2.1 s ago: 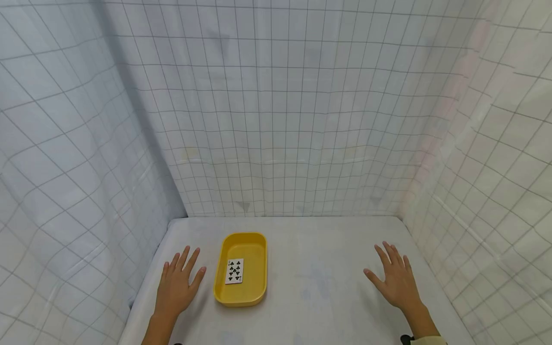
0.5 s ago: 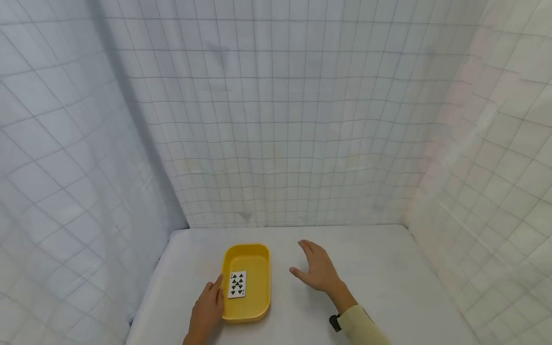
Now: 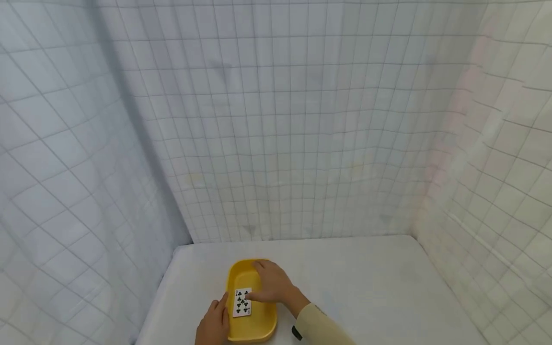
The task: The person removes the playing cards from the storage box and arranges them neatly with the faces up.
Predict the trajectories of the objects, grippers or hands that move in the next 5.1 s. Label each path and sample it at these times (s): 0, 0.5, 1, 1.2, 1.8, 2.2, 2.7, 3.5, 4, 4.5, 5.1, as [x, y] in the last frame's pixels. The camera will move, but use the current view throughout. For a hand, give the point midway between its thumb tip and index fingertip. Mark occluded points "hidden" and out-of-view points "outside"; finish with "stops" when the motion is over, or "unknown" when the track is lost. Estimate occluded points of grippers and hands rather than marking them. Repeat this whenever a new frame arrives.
nine of spades playing card: [242, 302] [241, 304] [242, 304] [242, 304] [244, 299] [264, 283] [300, 276] [305, 291] stops
right hand: [241, 278] [229, 302] [228, 306] [230, 304] [231, 299] [252, 283] [287, 276] [293, 289] [293, 289] [288, 271] [248, 275]

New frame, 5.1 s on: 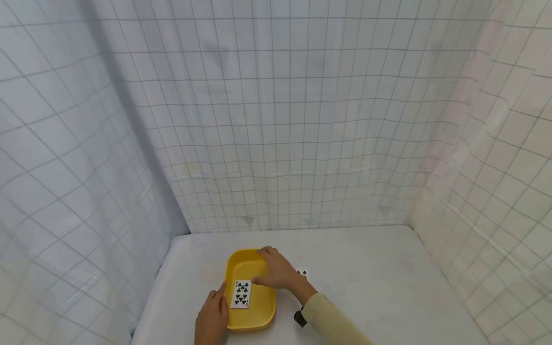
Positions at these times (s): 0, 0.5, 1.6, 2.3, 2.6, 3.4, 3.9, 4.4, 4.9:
ten of clubs playing card: [241, 293] [241, 293] [241, 291] [268, 266] [291, 259] [325, 276] [323, 279] [322, 279] [319, 283]
right hand: [245, 265] [234, 288] [233, 292] [262, 265] [284, 259] [318, 277] [315, 278] [316, 278] [313, 271]

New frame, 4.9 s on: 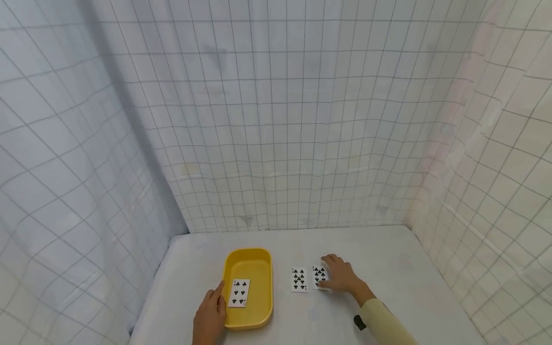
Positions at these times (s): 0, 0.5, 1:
right hand: [311, 270] [286, 261] [256, 263]

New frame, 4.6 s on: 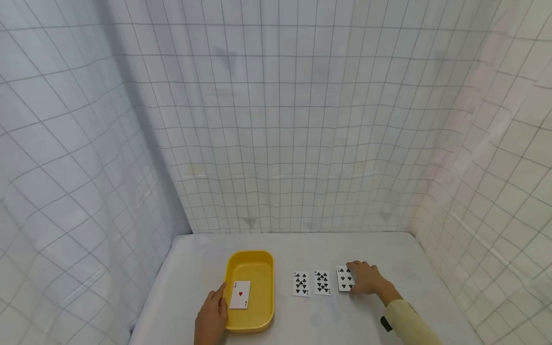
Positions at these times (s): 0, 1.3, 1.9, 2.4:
right hand: [340, 278] [333, 267] [284, 249] [246, 265]

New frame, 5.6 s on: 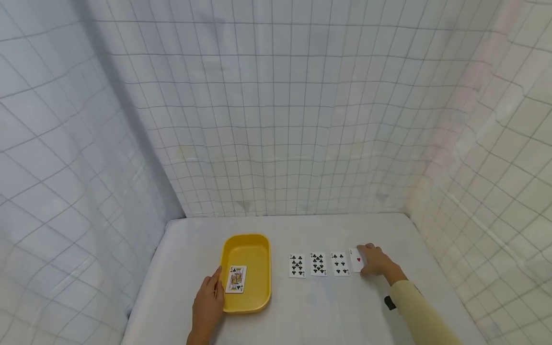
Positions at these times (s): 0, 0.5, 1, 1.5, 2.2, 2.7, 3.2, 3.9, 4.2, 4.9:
black-suited face playing card: [236, 279] [236, 279] [236, 279] [236, 279] [236, 279] [236, 279] [237, 280] [271, 257] [322, 251] [379, 261]
right hand: [351, 260] [351, 260] [338, 243] [294, 230] [231, 262] [224, 280] [226, 282] [259, 258] [311, 252] [369, 262]

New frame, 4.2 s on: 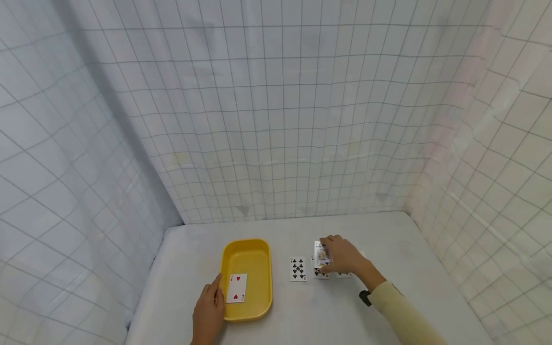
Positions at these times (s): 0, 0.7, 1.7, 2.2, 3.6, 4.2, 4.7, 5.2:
black-suited face playing card: [323, 254] [381, 262] stops
two of hearts playing card: [236, 287] [236, 287] [236, 287] [236, 287] [236, 287] [236, 286] [237, 278] [281, 265]
right hand: [311, 255] [371, 263] [372, 257] [361, 246] [232, 280] [231, 287] [233, 278] [275, 265]

